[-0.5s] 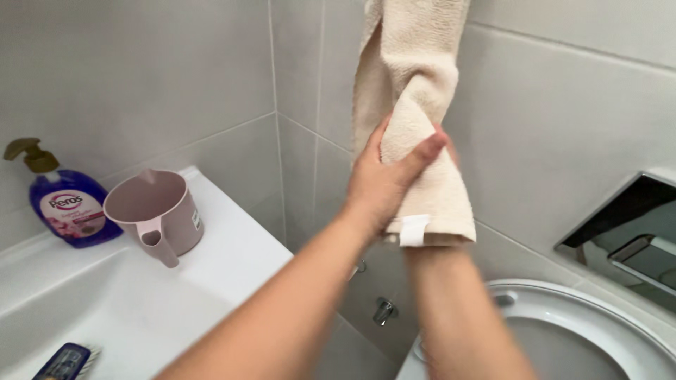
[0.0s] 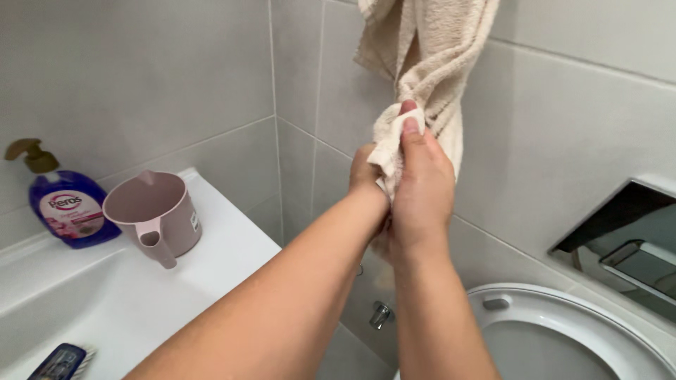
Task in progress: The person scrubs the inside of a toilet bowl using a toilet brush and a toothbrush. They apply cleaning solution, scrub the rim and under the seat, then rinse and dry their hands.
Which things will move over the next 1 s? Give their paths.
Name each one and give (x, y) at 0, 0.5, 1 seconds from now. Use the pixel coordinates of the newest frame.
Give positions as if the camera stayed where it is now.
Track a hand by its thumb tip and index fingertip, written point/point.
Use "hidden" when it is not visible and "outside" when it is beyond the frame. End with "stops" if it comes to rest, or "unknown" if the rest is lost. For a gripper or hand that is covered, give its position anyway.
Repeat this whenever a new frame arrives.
left hand: (410, 120)/(402, 151) (402, 73)/(415, 123) (408, 101)/(395, 109)
right hand: (415, 120)/(399, 103) (424, 142)/(396, 128) (419, 165)/(399, 167)

